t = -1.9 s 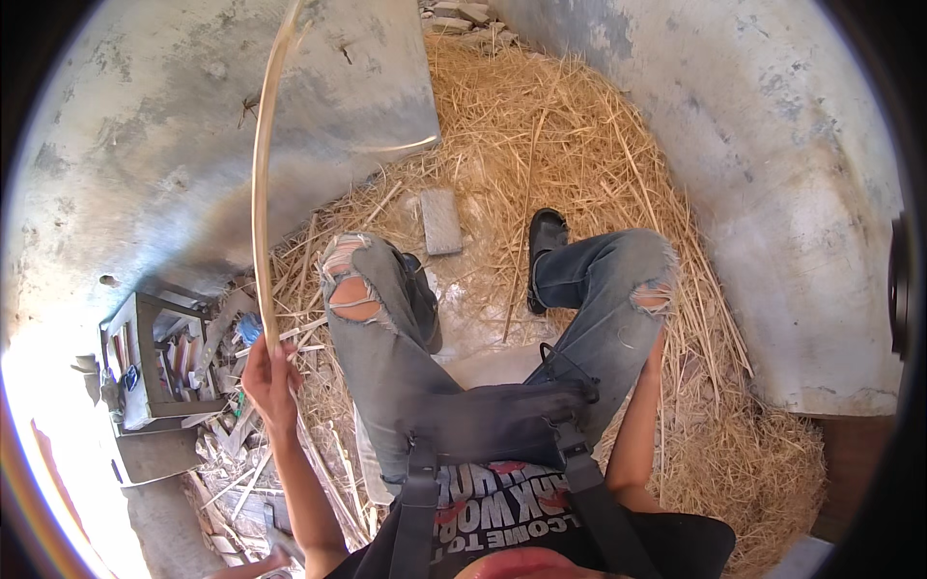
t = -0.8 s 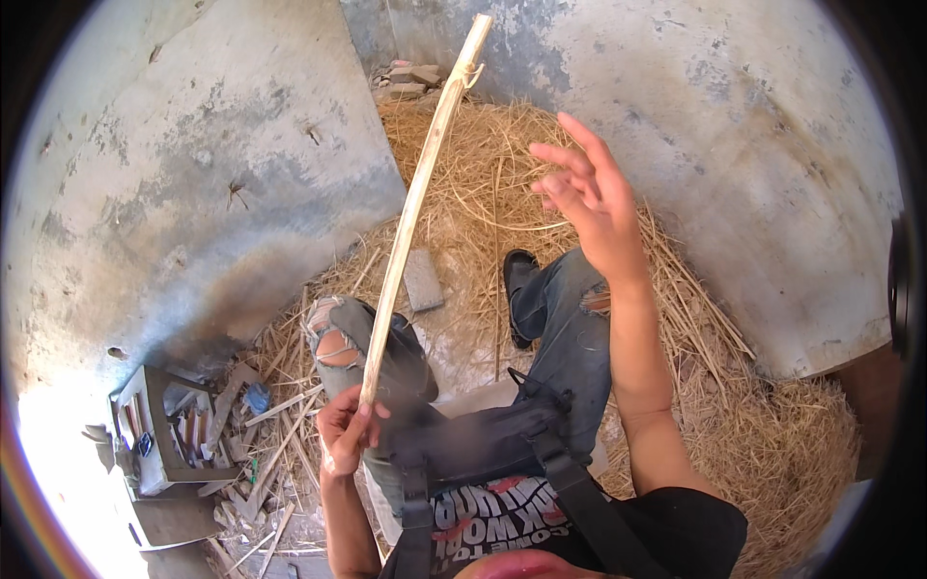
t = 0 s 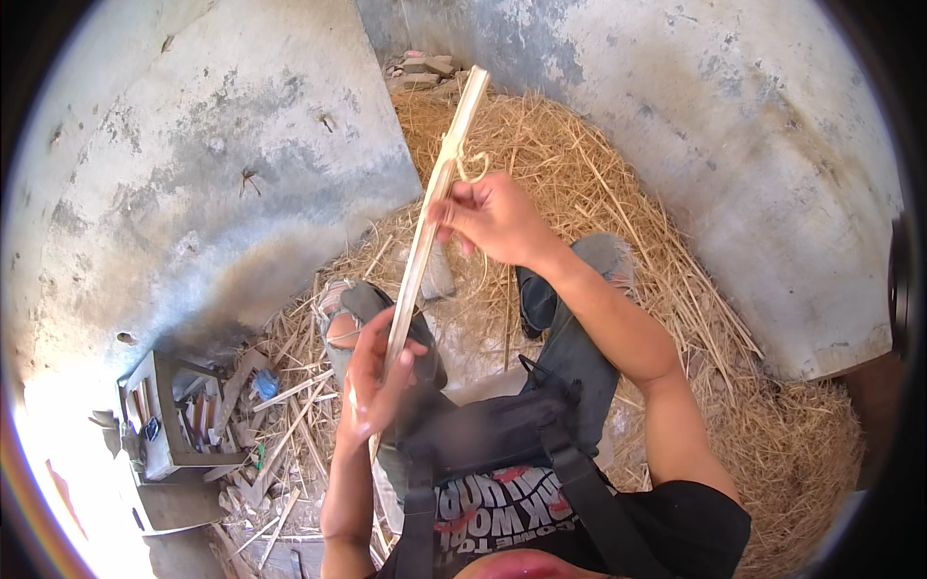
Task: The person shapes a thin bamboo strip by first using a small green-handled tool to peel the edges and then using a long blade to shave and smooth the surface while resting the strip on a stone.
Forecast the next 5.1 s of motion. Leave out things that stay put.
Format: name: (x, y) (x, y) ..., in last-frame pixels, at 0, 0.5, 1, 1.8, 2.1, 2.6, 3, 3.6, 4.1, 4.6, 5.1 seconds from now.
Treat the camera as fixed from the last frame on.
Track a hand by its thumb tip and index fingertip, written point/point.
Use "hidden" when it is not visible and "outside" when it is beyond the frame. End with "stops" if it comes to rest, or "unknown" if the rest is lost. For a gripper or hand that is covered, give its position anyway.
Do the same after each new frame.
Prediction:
thin bamboo strip: (411, 282) (420, 314) (311, 312) (415, 279) (415, 280) (412, 287) (409, 280) (403, 289) (406, 294) (400, 301) (398, 317)
green utility knife: hidden hidden (593, 364) (627, 354) (650, 265) (451, 209) (459, 183) (442, 190) (454, 192) (433, 217) (530, 88)
left hand: (404, 348)/(400, 320) (386, 356)/(393, 344) (325, 359)/(335, 345) (394, 305)/(408, 305) (406, 286)/(421, 293) (414, 264)/(431, 275) (414, 268)/(429, 277) (405, 272)/(422, 280) (411, 275)/(425, 284) (405, 275)/(420, 283) (404, 302)/(417, 313)
right hand: (431, 203)/(438, 223) (674, 150)/(681, 174) (638, 308)/(648, 302) (619, 348)/(623, 348) (655, 243)/(644, 246) (449, 228)/(476, 216) (457, 199)/(487, 184) (442, 194)/(468, 200) (457, 204)/(480, 192) (441, 223)/(465, 217) (527, 91)/(540, 94)

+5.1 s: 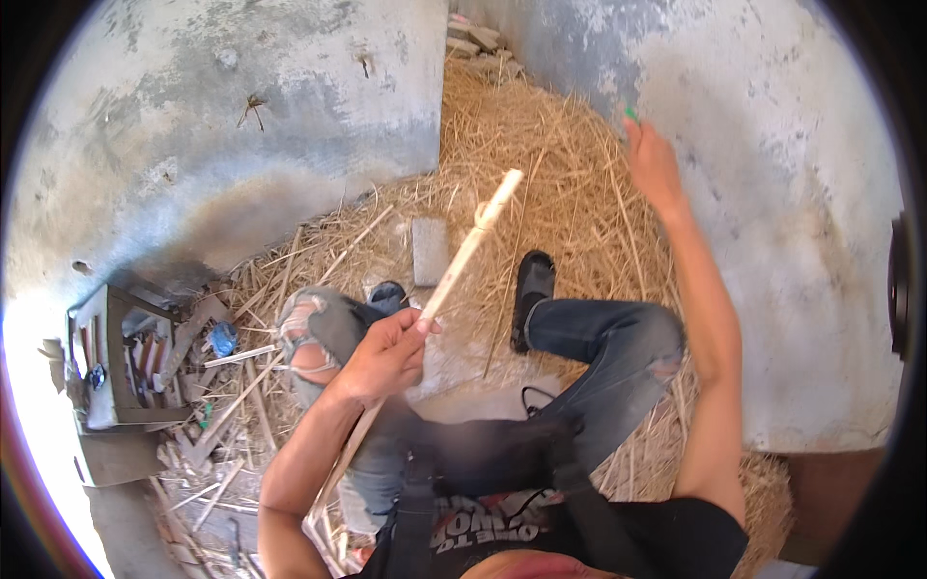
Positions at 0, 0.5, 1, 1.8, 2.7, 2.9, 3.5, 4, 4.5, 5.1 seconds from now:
thin bamboo strip: (416, 333) (422, 325) (417, 322) (415, 323) (427, 326) (425, 325) (413, 325) (423, 327) (432, 333) (433, 328)
green utility knife: (633, 117) (510, 222) (480, 235) (487, 249) (507, 241) (512, 226) (521, 192) (562, 193) (562, 186) (523, 227)
left hand: (428, 318)/(438, 332) (435, 303)/(448, 317) (427, 302)/(439, 317) (419, 314)/(431, 325) (442, 328)/(431, 331) (443, 325)/(428, 328) (431, 328)/(420, 330) (428, 330)/(436, 323) (440, 348)/(439, 317) (442, 335)/(450, 316)
right hand: (624, 117)/(628, 121) (505, 240)/(532, 230) (488, 248)/(513, 232) (498, 249)/(522, 246) (506, 255)/(525, 252) (508, 240)/(532, 230) (523, 207)/(549, 210) (565, 196)/(571, 221) (561, 191)/(579, 214) (518, 241)/(542, 238)

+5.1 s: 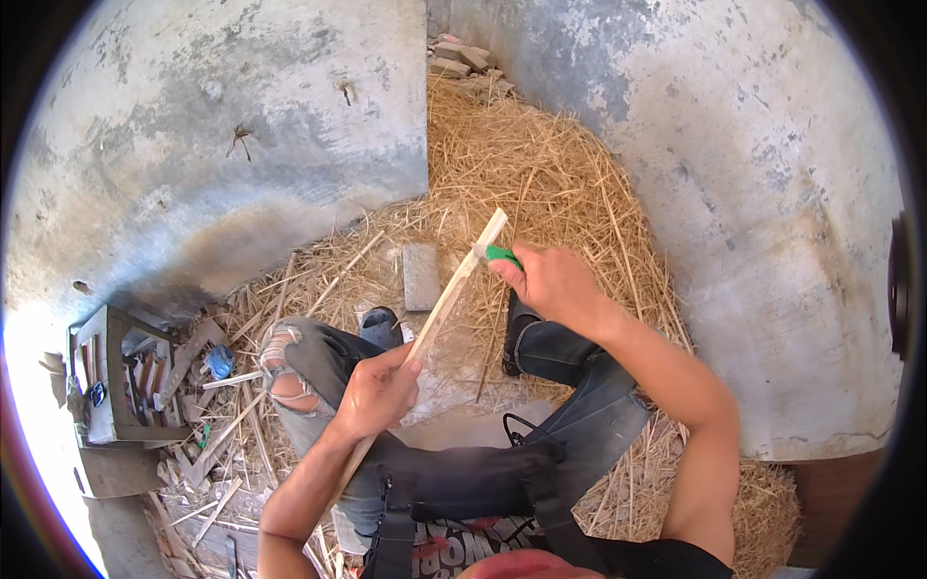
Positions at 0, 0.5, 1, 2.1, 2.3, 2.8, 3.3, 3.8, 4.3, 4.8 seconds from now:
thin bamboo strip: (413, 358) (416, 359) (401, 365) (400, 353) (402, 343) (415, 351) (414, 359) (411, 381) (410, 358) (410, 368)
green utility knife: (501, 255) (546, 230) (515, 235) (623, 235) (544, 252) (527, 219) (508, 248) (571, 205) (488, 275) (538, 244)
left hand: (420, 365)/(430, 345) (422, 366)/(434, 356) (408, 370)/(419, 362) (395, 351)/(424, 353) (393, 333)/(426, 340) (415, 364)/(442, 360) (422, 359)/(443, 352) (422, 382)/(431, 371) (415, 367)/(425, 358) (416, 376)/(427, 372)
right hand: (494, 270)/(522, 264) (537, 239)/(567, 238) (511, 244)/(537, 255) (627, 243)/(627, 281) (531, 256)/(546, 279) (503, 226)/(497, 243) (488, 257)/(501, 263) (563, 210)/(580, 225) (479, 288)/(505, 280) (535, 250)/(549, 254)

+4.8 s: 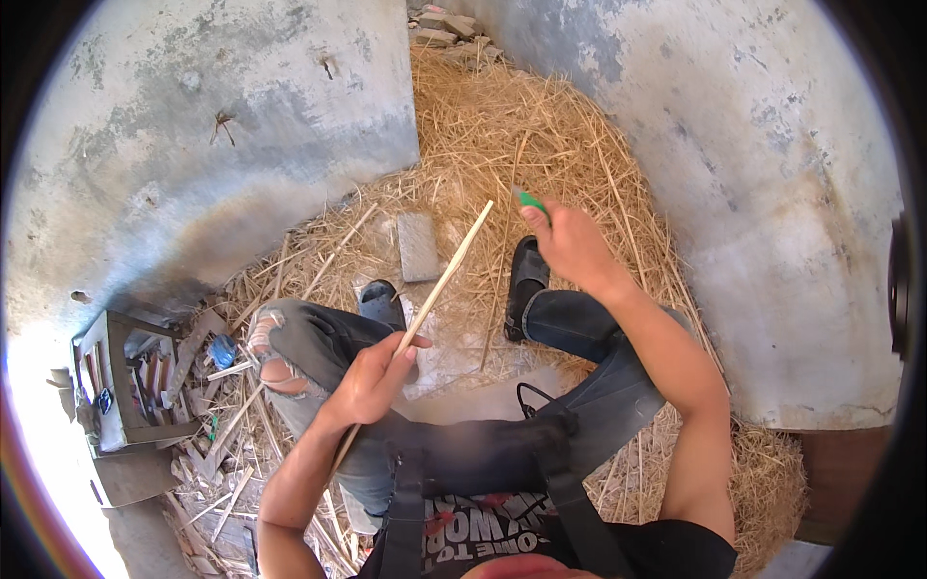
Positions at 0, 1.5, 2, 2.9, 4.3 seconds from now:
thin bamboo strip: (406, 340) (384, 332) (384, 330) (394, 295) (461, 295)
green utility knife: (533, 204) (428, 362) (429, 365) (434, 296) (629, 135)
left hand: (412, 349)/(424, 343) (424, 363)/(398, 348) (420, 367)/(394, 350) (428, 281)/(416, 286) (415, 373)/(425, 365)
right hand: (530, 210)/(545, 215) (708, 422)/(714, 420) (628, 528)/(634, 533) (413, 328)/(416, 288) (607, 147)/(602, 187)

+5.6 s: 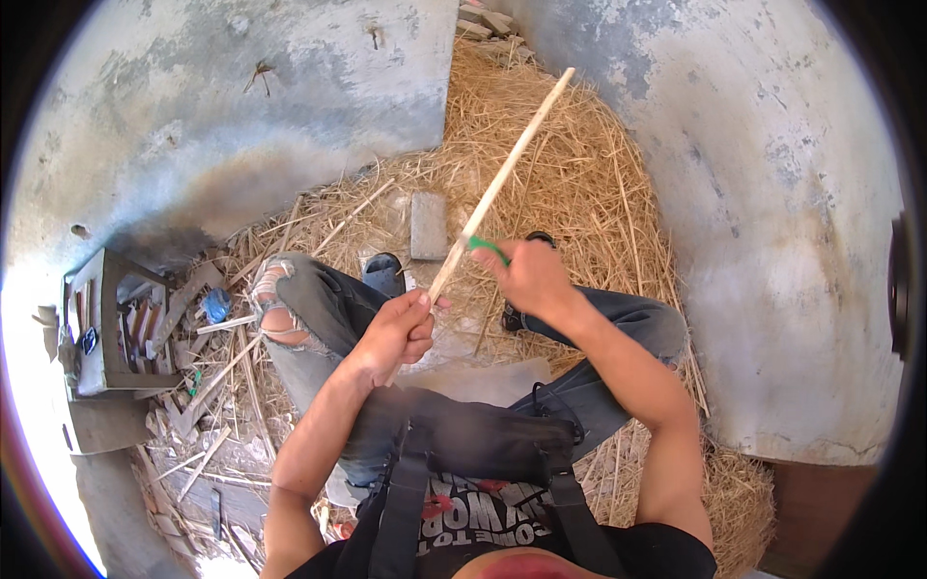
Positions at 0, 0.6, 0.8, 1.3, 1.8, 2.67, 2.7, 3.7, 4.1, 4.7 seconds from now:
thin bamboo strip: (456, 253) (472, 252) (455, 230) (466, 218) (445, 227) (279, 419) (279, 420) (271, 410) stops
green utility knife: (488, 248) (578, 171) (539, 182) (490, 256) (523, 258) (568, 198) (564, 200) (548, 243) (532, 242) (524, 255)
left hand: (425, 297)/(446, 307) (435, 304)/(459, 308) (431, 289)/(449, 281) (440, 291)/(450, 273) (423, 275)/(434, 265) (306, 470)/(290, 470) (306, 472)/(287, 471) (382, 518)/(375, 520) (382, 525)/(377, 529) (376, 534)/(375, 540)
right hand: (476, 255)/(503, 268) (582, 170)/(568, 210) (538, 192)/(528, 225) (464, 272)/(466, 271) (487, 271)/(489, 277) (535, 206)/(540, 225) (529, 207)/(536, 226) (516, 249)/(528, 267) (502, 246)/(515, 264) (497, 261)/(511, 273)

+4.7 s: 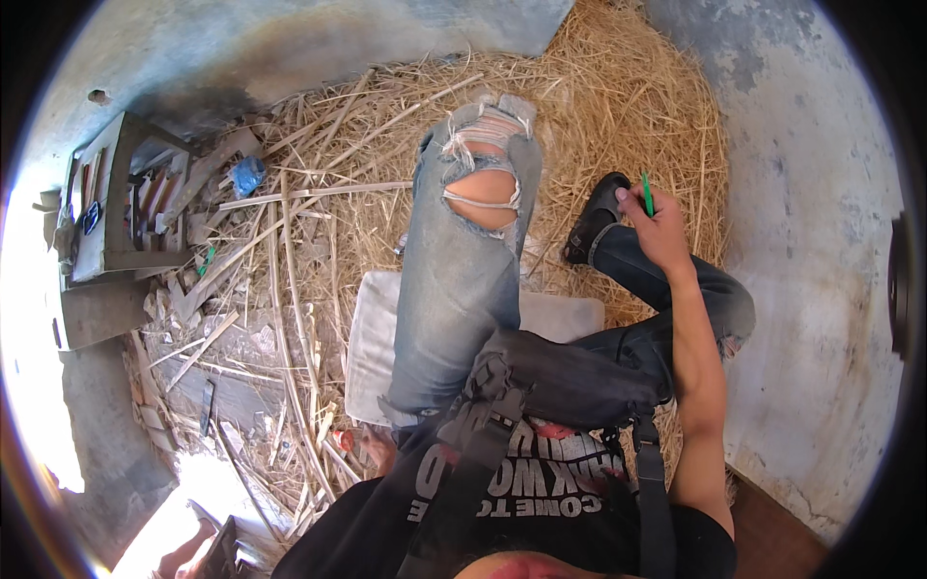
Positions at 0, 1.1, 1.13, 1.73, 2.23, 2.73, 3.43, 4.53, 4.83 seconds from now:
thin bamboo strip: (297, 307) (297, 307) (297, 307) (283, 295) (140, 128) outside outside (513, 23) (520, 43)
green utility knife: (647, 197) (628, 210) (627, 209) (684, 197) hidden hidden hidden hidden hidden
long dark blade: hidden (289, 295) (289, 296) (279, 323) (148, 181) hidden (679, 159) (594, 158) (550, 148)
left hand: (375, 447)/(371, 453) (309, 320)/(297, 324) (308, 321)/(296, 325) (294, 342)/(298, 343) (197, 196)/(204, 184) unknown
right hand: (620, 193)/(625, 209) (614, 221)/(622, 224) (613, 221)/(621, 223) (678, 201)/(681, 194) (692, 320)/(696, 315) (704, 253)/(722, 200) (660, 310)/(657, 301) (587, 191)/(577, 203) (540, 187)/(537, 197)

